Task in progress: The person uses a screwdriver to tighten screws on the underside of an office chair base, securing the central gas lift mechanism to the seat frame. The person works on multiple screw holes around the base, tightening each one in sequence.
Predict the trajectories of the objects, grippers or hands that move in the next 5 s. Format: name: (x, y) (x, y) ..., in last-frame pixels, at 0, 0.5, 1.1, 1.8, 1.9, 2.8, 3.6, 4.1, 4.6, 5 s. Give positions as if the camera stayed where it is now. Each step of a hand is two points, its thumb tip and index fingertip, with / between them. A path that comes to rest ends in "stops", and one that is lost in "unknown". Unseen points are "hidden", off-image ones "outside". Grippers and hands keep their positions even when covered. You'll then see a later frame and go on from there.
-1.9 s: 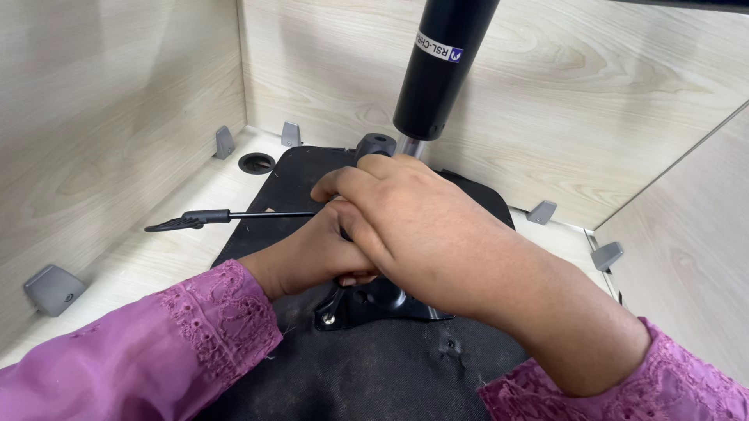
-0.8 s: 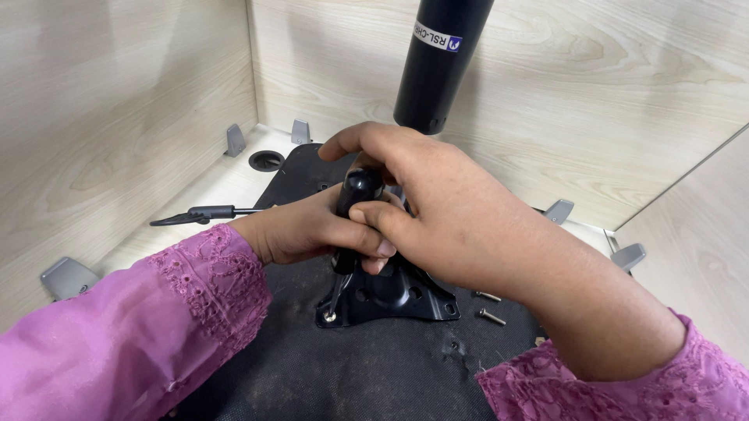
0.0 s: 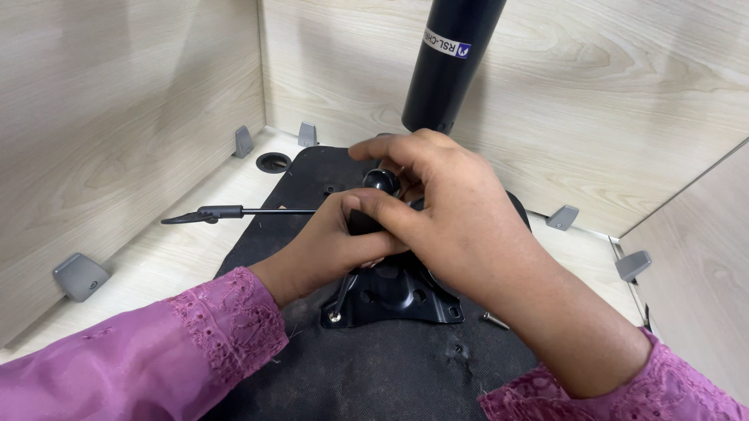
left hand: (408, 241)/(408, 234) (400, 233)/(404, 221) (406, 252)/(398, 250) (396, 233)/(406, 208) (389, 228)/(399, 202) (396, 224)/(394, 217) (402, 229)/(395, 228) (397, 228)/(401, 219) (416, 234)/(414, 228) (408, 231)/(417, 220)
right hand: (348, 200)/(358, 157) (382, 203)/(355, 148) (356, 210)/(362, 161) (347, 196)/(343, 169) (351, 187)/(346, 136) (340, 204)/(346, 147) (346, 197)/(373, 167) (366, 202)/(348, 153) (365, 205)/(393, 186) (385, 206)/(363, 171)

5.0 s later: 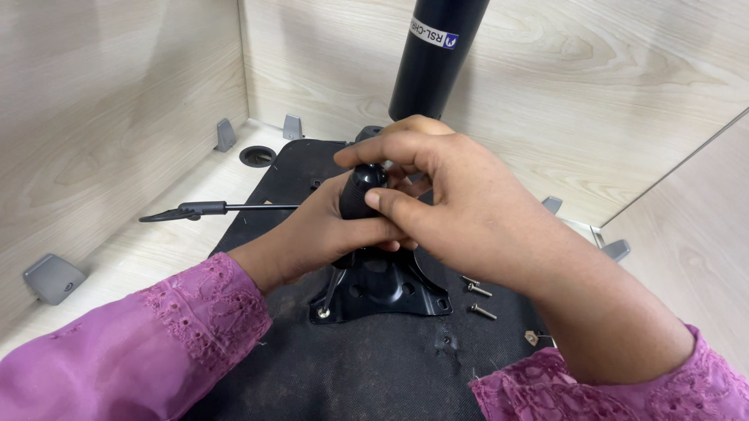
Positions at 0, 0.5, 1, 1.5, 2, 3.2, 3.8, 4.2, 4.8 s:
black-handled screwdriver: (355, 215) (365, 220) (370, 224) (368, 218) (365, 215) stops
left hand: (398, 225)/(406, 215) (408, 229)/(406, 213) (406, 237)/(408, 230) (409, 234)/(413, 219) (399, 227)/(402, 216) (400, 229)/(405, 206) (408, 228)/(403, 221) (401, 215)/(409, 204) (399, 222)/(401, 212)
right hand: (373, 200)/(350, 164) (353, 192)/(392, 181) (386, 205)/(377, 178) (367, 202)/(390, 145) (345, 213)/(362, 164) (367, 201)/(354, 158) (355, 181)/(367, 163) (386, 191)/(343, 155) (361, 180)/(365, 160)

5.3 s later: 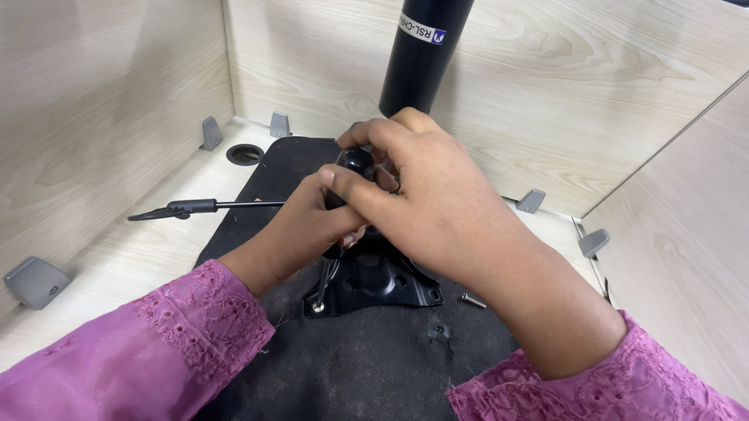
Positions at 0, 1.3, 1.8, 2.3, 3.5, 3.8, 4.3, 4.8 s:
black-handled screwdriver: (342, 207) (353, 207) stops
left hand: (377, 205)/(379, 206) (377, 202)/(388, 197) (371, 212)/(376, 172) (366, 229)/(379, 184) (373, 220)/(384, 184) (376, 231)/(362, 184) (378, 207)/(388, 189) (384, 219)/(360, 187)
right hand: (331, 178)/(356, 145) (369, 185)/(350, 156) (356, 179)/(355, 142) (351, 201)/(336, 147) (356, 188)/(352, 154) (338, 173)/(360, 140) (362, 178)/(346, 149) (345, 167)/(379, 178)

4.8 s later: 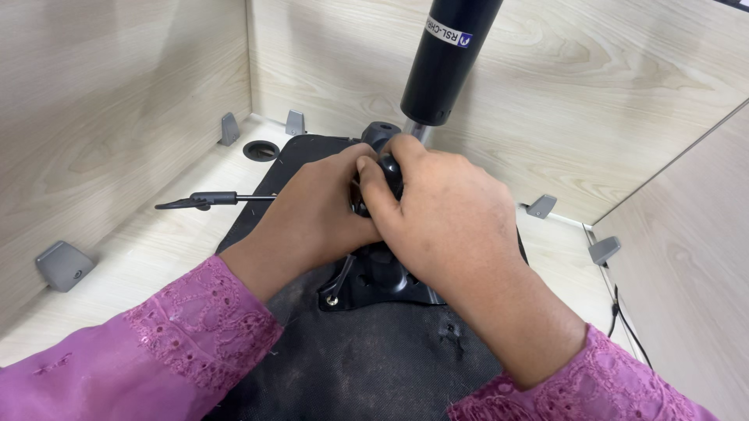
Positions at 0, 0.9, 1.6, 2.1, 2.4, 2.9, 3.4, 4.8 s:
black-handled screwdriver: (369, 208) (375, 207) (365, 207) (378, 217) (373, 223) (366, 224) (366, 214) (367, 197)
left hand: (399, 218)/(377, 185) (401, 229)/(384, 178) (384, 229)/(378, 191) (385, 248)/(373, 220) (394, 269)/(361, 231) (378, 260)/(371, 241) (395, 244)/(382, 214) (381, 212)/(396, 172)
right hand: (365, 165)/(397, 177) (376, 178)/(382, 163) (359, 180)/(388, 176) (365, 211)/(369, 192) (354, 179)/(414, 188) (339, 191)/(383, 191) (325, 181)/(393, 188) (371, 172)/(374, 109)

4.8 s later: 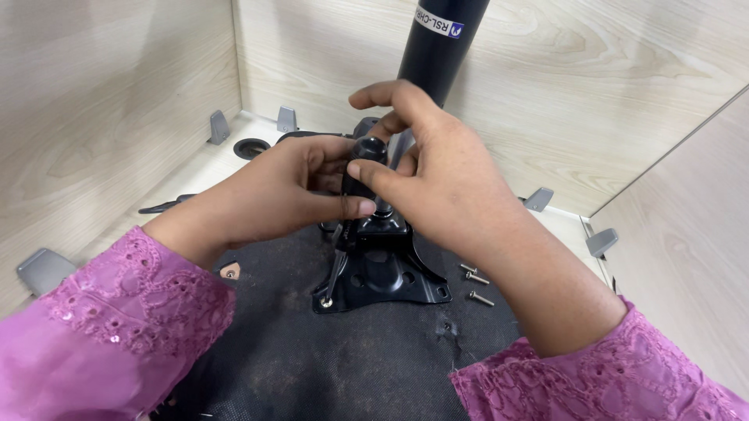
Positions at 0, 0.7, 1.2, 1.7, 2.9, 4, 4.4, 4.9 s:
black-handled screwdriver: (357, 195) (364, 204) (361, 199) (366, 205) (351, 202) (369, 201) (376, 200) (379, 198)
left hand: (371, 210)/(387, 169) (397, 230)/(367, 188) (396, 214)/(400, 199) (411, 231)/(395, 190) (364, 215)/(381, 189) (386, 225)/(365, 181) (384, 207)/(382, 170) (380, 204)/(373, 168)
right hand: (361, 171)/(362, 106) (339, 164)/(387, 171) (376, 186)/(382, 148) (370, 163)/(372, 142) (354, 184)/(331, 131) (366, 165)/(368, 146) (396, 171)/(378, 131) (381, 205)/(404, 123)

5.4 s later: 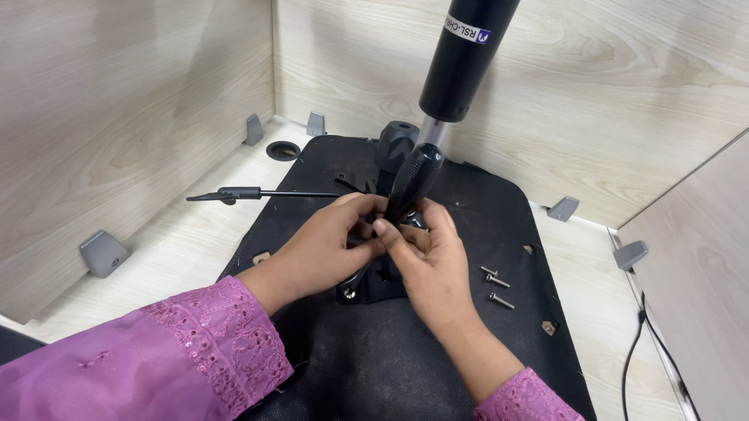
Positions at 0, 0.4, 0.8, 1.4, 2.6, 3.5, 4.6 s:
black-handled screwdriver: (401, 201) (403, 204) (399, 202) (400, 201) (387, 195) (388, 204) (378, 212)
left hand: (389, 239)/(387, 203) (387, 255)/(392, 225) (373, 255)/(386, 225) (377, 268)/(375, 241) (369, 272)/(380, 265) (365, 300)/(362, 288) (350, 301)/(353, 294)
right hand: (381, 227)/(395, 199) (388, 230)/(386, 207) (399, 231)/(426, 167) (380, 243)/(389, 220) (375, 230)/(415, 126) (383, 185)/(400, 146) (362, 178)/(373, 153)

